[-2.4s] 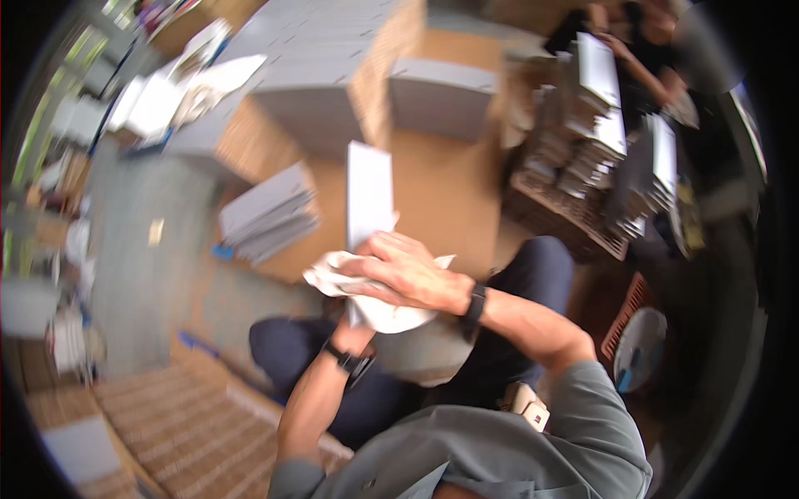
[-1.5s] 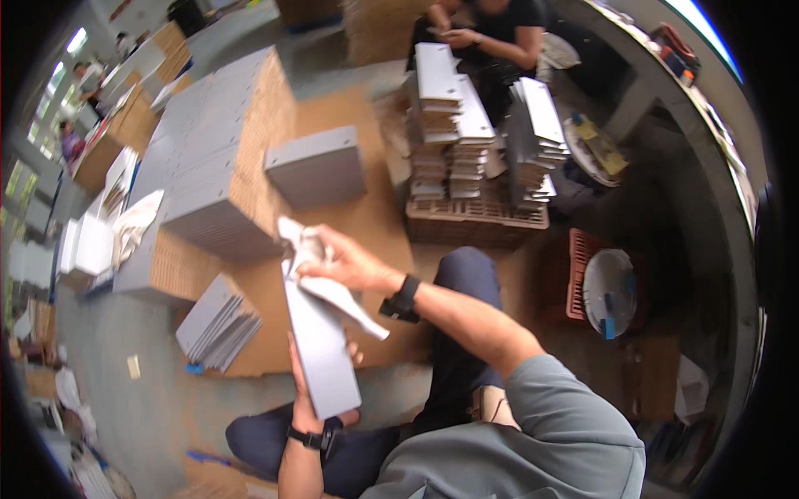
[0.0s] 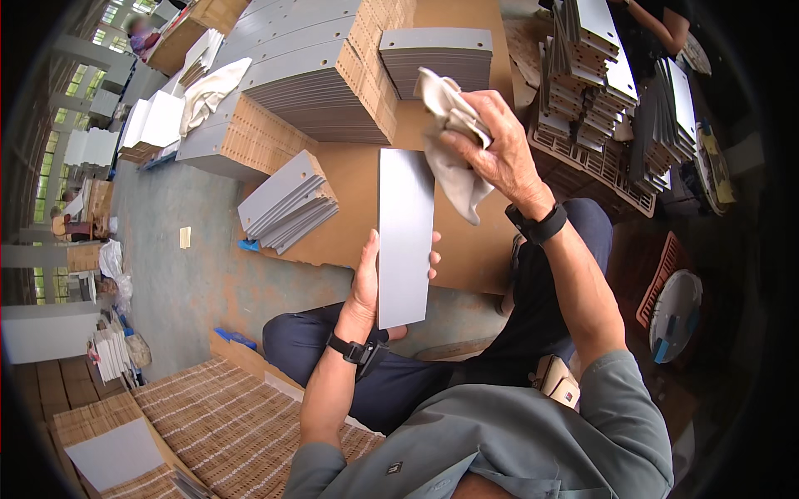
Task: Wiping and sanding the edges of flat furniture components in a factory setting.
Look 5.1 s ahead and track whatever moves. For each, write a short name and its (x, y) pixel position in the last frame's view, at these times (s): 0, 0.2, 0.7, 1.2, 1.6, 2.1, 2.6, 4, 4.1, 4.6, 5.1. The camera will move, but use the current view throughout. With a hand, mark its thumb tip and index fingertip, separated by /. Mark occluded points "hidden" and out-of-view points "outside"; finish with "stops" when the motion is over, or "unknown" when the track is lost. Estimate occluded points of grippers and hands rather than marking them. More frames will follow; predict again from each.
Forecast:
gray rectangular panel: (406, 240) (411, 245) (413, 246) (370, 223) (369, 221) (379, 228) (386, 229) (538, 281) (545, 286) (554, 315) (564, 324)
white wiping cloth: (452, 140) (423, 170) (414, 192) (451, 297) (463, 248) (460, 244) (464, 241) hidden hidden (496, 276) (496, 276)
blue sanding block: hidden hidden hidden hidden hidden hidden hidden (667, 322) (675, 325) (681, 309) (703, 280)
left hand: (368, 228)/(420, 221) (375, 227)/(424, 224) (378, 225)/(423, 227) (337, 216)/(382, 200) (330, 216)/(380, 195) (341, 221)/(398, 205) (348, 223)/(405, 206) (512, 265)/(552, 282) (522, 273)/(557, 290) (539, 293)/(569, 314) (550, 309)/(575, 320)
right hand: (443, 140)/(457, 96) (419, 189)/(420, 141) (411, 206)/(403, 161) (440, 334)/(413, 330) (437, 286)/(413, 260) (436, 281)/(426, 262) (443, 278)/(438, 267) (665, 327)/(672, 329) (670, 328)/(675, 328) (681, 321)/(685, 306) (703, 292)/(714, 262)

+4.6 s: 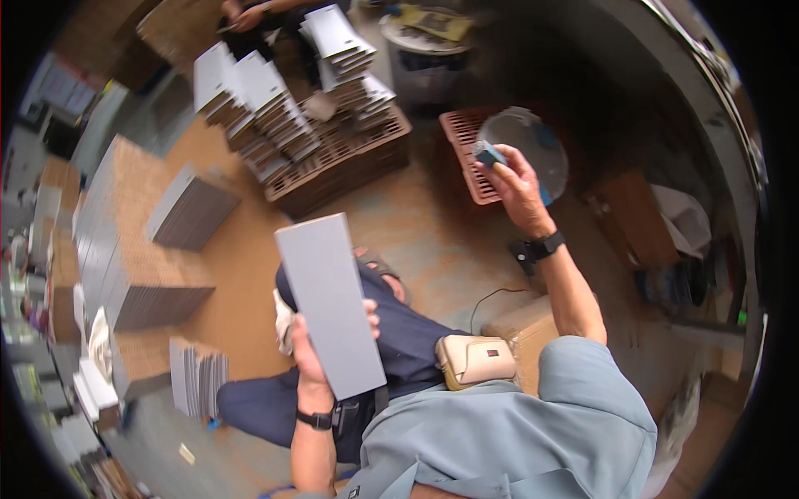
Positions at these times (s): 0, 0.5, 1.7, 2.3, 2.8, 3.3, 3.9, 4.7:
gray rectangular panel: (331, 308) (338, 308) (346, 307) (347, 307) (344, 307) (341, 308) (343, 306) (347, 303)
blue sanding block: (489, 156) (381, 146) (295, 204) (294, 207) (306, 186) (314, 170) (289, 203) (281, 183)
right hand: (501, 164)/(494, 149) (393, 152)/(373, 120) (306, 215)/(275, 186) (304, 216)/(276, 189) (315, 195)/(287, 168) (331, 185)/(319, 154) (314, 209)/(301, 190) (304, 193)/(299, 170)

